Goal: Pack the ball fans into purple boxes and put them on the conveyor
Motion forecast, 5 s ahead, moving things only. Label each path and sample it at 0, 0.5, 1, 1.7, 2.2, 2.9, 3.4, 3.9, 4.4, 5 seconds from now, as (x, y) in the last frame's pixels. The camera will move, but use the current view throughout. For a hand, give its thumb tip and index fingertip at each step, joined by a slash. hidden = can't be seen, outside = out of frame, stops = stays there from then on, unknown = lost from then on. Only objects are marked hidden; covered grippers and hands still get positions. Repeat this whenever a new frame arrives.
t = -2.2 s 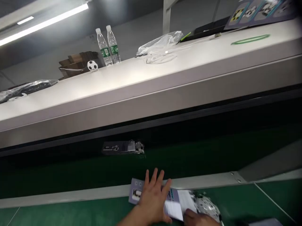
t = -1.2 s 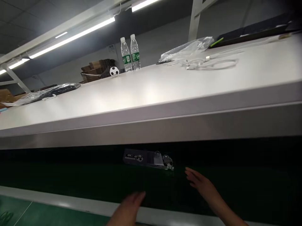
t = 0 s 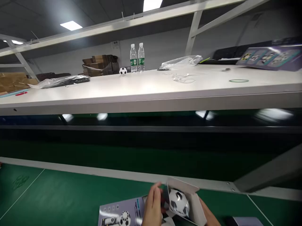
purple fan box: (183, 204) (182, 206) (187, 216) (182, 211) (182, 208) (182, 196) outside stops
purple fan box: (166, 222) (166, 222) (166, 222) (166, 222) (166, 222) (166, 222) outside outside outside outside
soccer ball fan in clear tray: (179, 203) (186, 210) hidden hidden hidden hidden hidden hidden hidden hidden
left hand: (158, 185)/(160, 183) (175, 190)/(173, 181) (183, 219)/(184, 201) (184, 215)/(186, 196) (179, 222)/(188, 199) (187, 208)/(174, 178) outside/(152, 219) outside/(162, 214) outside/(151, 214) (162, 222)/(166, 211)
right hand: (197, 197)/(187, 190) (197, 205)/(192, 192) (194, 225)/(188, 203) (195, 217)/(183, 202) outside/(186, 209) outside/(200, 214) unknown

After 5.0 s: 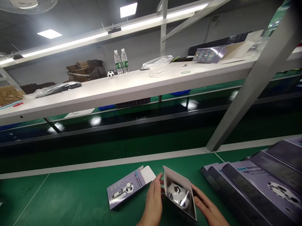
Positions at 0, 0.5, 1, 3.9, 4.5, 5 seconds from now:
purple fan box: (179, 198) (196, 203) (197, 208) hidden hidden (171, 181)
left hand: (156, 177)/(160, 174) (191, 204)/(189, 182) outside/(196, 195) unknown
right hand: (191, 192)/(183, 180) (199, 193)/(194, 186) outside/(203, 205) unknown

